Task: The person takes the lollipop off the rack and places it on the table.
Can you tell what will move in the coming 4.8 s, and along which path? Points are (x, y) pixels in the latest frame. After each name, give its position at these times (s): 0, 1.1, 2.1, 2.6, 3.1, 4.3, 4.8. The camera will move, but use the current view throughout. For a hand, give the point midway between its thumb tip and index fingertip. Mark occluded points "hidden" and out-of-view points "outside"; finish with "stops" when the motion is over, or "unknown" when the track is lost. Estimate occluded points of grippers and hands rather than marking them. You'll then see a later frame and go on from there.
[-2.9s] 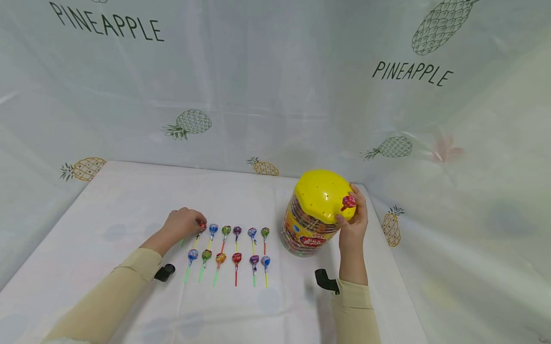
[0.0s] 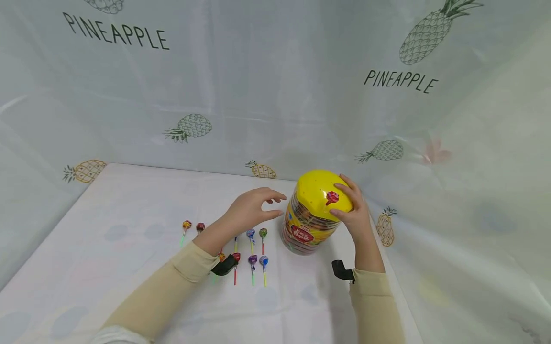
red lollipop with yellow stick: (331, 198) (331, 198) (317, 188) (309, 183) (274, 195) (213, 239) (182, 246)
left hand: (285, 209) (309, 192) (322, 191) (314, 185) (278, 194) (216, 242) (183, 249)

